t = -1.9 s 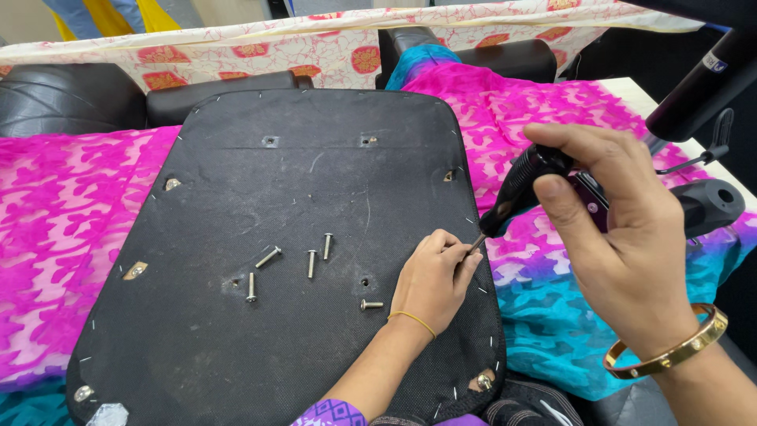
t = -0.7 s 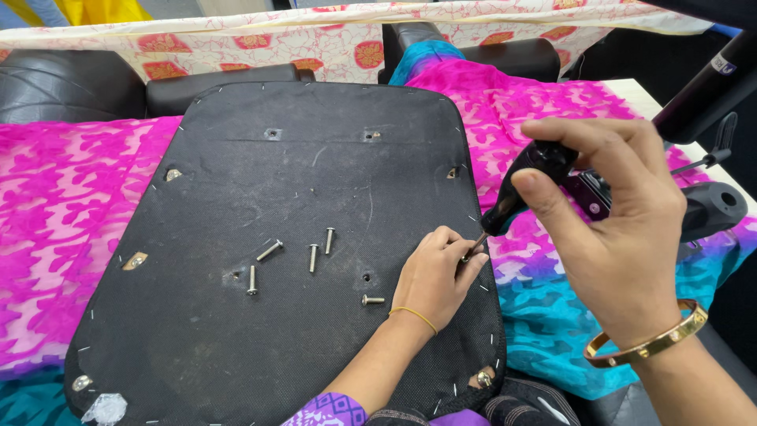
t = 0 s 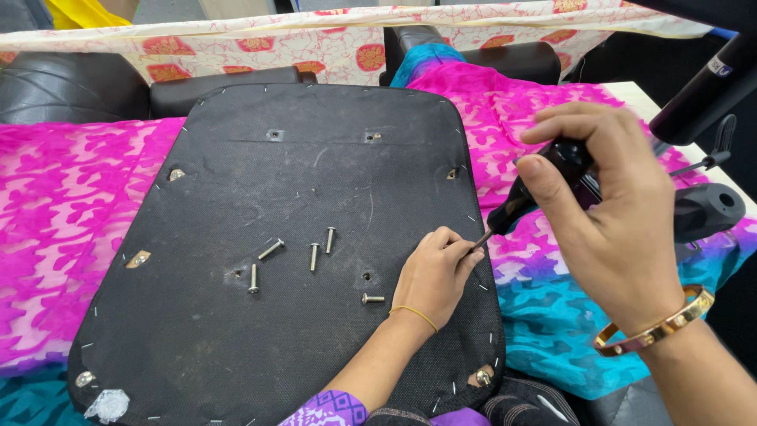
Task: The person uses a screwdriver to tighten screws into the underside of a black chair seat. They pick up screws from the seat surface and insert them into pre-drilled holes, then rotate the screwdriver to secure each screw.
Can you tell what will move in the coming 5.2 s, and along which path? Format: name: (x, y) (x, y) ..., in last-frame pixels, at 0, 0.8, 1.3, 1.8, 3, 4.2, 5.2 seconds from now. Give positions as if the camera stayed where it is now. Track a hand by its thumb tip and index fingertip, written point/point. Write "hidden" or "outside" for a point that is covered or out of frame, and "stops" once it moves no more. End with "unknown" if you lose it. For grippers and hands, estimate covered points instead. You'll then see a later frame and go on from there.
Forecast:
right hand: (515, 159)/(534, 128) (547, 190)/(544, 132) (551, 175)/(559, 124) (543, 180)/(530, 160) (547, 190)/(560, 147) (522, 193)/(543, 140) (520, 171)/(577, 136)

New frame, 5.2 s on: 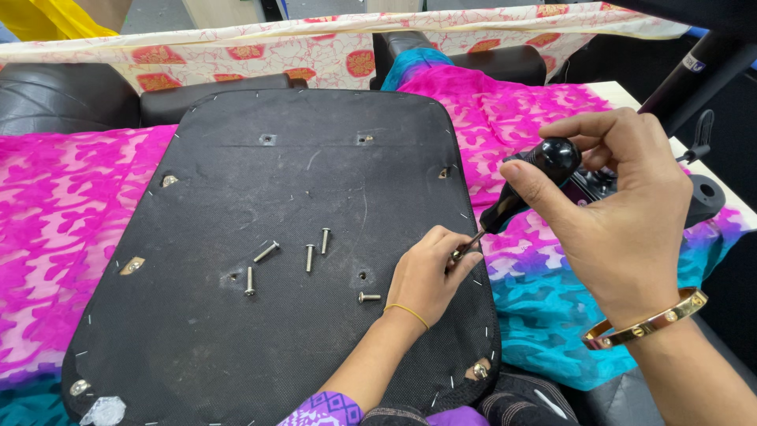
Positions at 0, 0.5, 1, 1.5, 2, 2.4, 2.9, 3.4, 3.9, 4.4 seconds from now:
black-handled screwdriver: (511, 199) (497, 177) (507, 202) (503, 200) (500, 200) (503, 197) (521, 199) (509, 203) (515, 203) (518, 204)
left hand: (476, 258)/(470, 246) (462, 248)/(469, 240) (476, 252)/(471, 246) (476, 257)/(468, 248) (473, 253)/(469, 248) (473, 251)/(471, 246) (475, 255)/(471, 250) stops
right hand: (507, 166)/(560, 130) (541, 162)/(548, 105) (493, 173)/(521, 134) (501, 181)/(527, 132) (494, 176)/(534, 134) (534, 182)/(530, 140) (543, 186)/(542, 127) (534, 194)/(525, 146) (531, 180)/(536, 140) (513, 178)/(568, 139)

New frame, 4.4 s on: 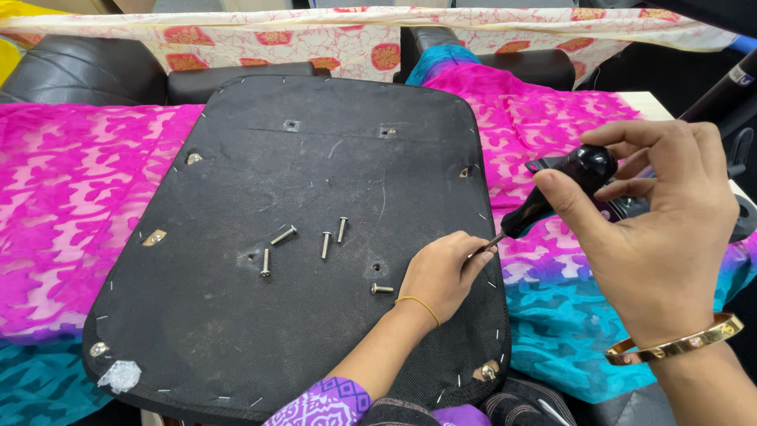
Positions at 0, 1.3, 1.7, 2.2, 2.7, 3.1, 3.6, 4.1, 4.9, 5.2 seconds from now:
black-handled screwdriver: (541, 201) (545, 202) (530, 203) (531, 205) (534, 198) (530, 198) (527, 202) (518, 197) (516, 189) (533, 191)
right hand: (538, 175)/(599, 138) (549, 175)/(584, 143) (538, 177)/(571, 135) (565, 190)/(555, 138) (552, 180)/(566, 112) (533, 163)/(569, 135) (560, 191)/(559, 141) (556, 178)/(544, 132) (544, 169)/(543, 126) (540, 145)/(589, 126)

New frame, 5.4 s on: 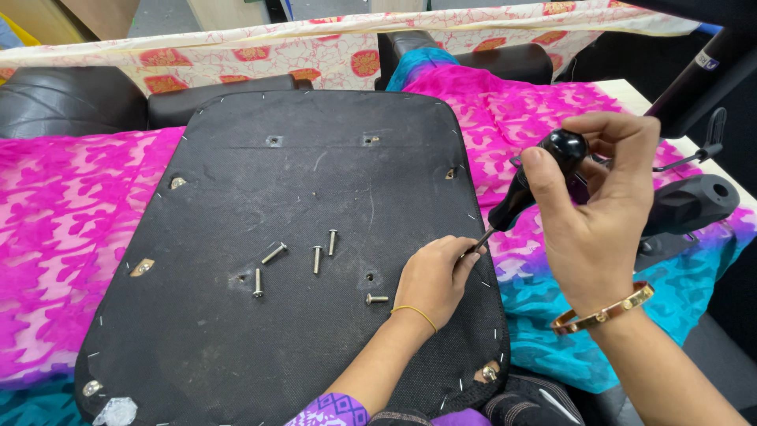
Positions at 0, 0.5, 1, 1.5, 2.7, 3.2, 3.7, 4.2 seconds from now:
black-handled screwdriver: (519, 194) (513, 185) (503, 186) (509, 182) (516, 181) (500, 180) (489, 181) (513, 180)
right hand: (532, 153)/(575, 131) (536, 150)/(562, 126) (508, 170)/(522, 113) (541, 139)/(530, 108) (519, 148)/(547, 108) (519, 166)/(515, 111) (497, 161)/(494, 113) (516, 152)/(544, 108)

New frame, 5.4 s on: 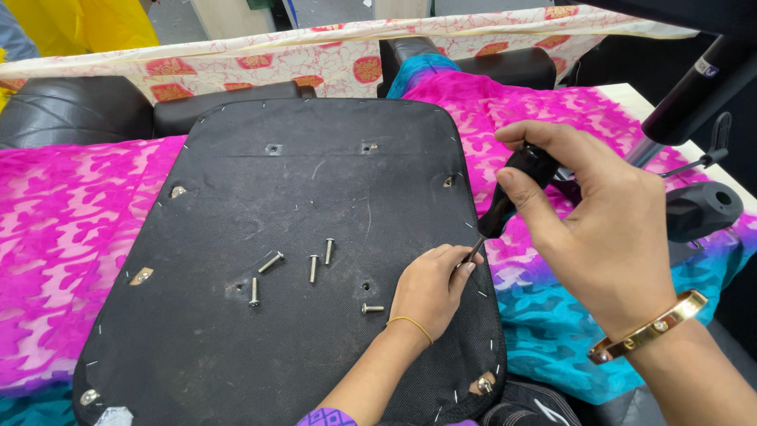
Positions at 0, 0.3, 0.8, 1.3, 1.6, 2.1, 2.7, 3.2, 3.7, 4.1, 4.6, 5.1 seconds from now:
black-handled screwdriver: (505, 201) (506, 209) (499, 203) (510, 200) (514, 201) (530, 196) (521, 208) (517, 208) (511, 195) (517, 191) (533, 193) (532, 191)
left hand: (470, 261)/(475, 260) (471, 262)/(474, 261) (476, 262)/(471, 260) (479, 258)/(477, 256) (478, 261)/(477, 260) (477, 262)/(479, 259) (483, 265)/(473, 259) (496, 266)/(484, 255) (527, 208)/(521, 225) (527, 225)/(515, 240) (557, 206)/(535, 189) (560, 198)/(544, 206)
right hand: (501, 175)/(512, 133) (518, 191)/(513, 122) (488, 172)/(507, 139) (500, 178)/(517, 120) (522, 176)/(524, 128) (530, 167)/(577, 126) (517, 188)/(540, 144) (500, 179)/(539, 160) (496, 174)/(533, 150) (500, 164)/(548, 159) (523, 166)/(551, 138) (522, 169)/(545, 147)

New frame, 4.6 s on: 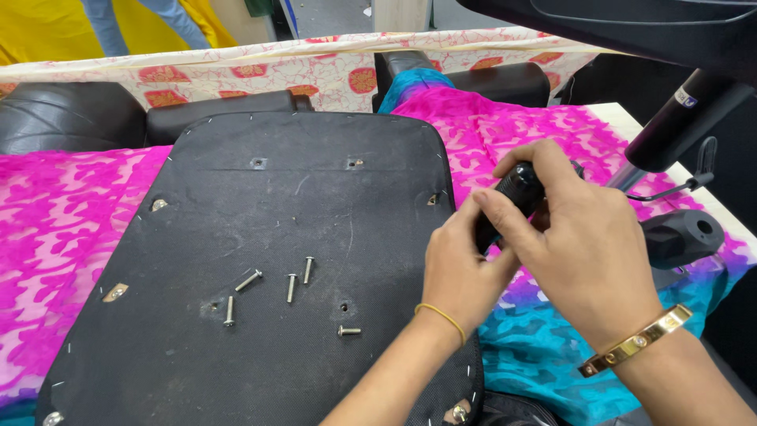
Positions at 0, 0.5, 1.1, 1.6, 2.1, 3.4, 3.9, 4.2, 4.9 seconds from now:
black-handled screwdriver: (496, 220) (496, 217) (503, 212) (504, 217) (489, 213) (479, 230) stops
left hand: (520, 233)/(501, 215) (526, 224)/(511, 231) (529, 231)/(524, 235) (526, 238)/(517, 229) (507, 248)/(498, 252) (501, 242)/(490, 257) (520, 235)/(513, 233) (508, 239)/(500, 226) (505, 231)/(487, 251)
right hand: (481, 196)/(511, 167) (482, 198)/(506, 176) (490, 206)/(506, 161) (492, 223)/(521, 182) (464, 215)/(506, 169) (433, 183)/(425, 179) (449, 164)/(435, 165) (437, 199)/(439, 189) (441, 194)/(484, 189)

